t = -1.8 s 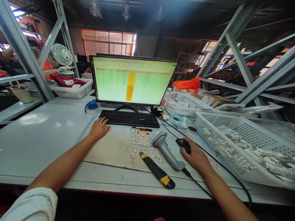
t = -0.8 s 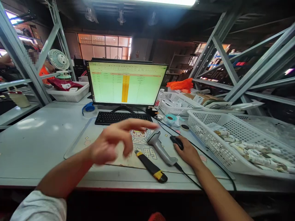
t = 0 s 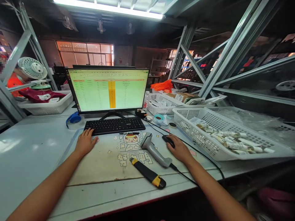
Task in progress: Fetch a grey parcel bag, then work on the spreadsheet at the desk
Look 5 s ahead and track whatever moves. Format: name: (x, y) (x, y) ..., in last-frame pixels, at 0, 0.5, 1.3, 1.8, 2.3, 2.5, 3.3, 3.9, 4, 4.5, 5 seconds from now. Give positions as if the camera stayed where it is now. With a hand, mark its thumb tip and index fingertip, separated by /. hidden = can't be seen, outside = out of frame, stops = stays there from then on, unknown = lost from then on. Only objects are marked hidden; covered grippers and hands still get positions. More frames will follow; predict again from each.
right hand: (167, 142)/(166, 137) (167, 143)/(165, 136) (135, 128)/(134, 125) (130, 132)/(128, 129) (166, 136)/(165, 130) (167, 140)/(168, 132) (167, 142)/(164, 136) stops

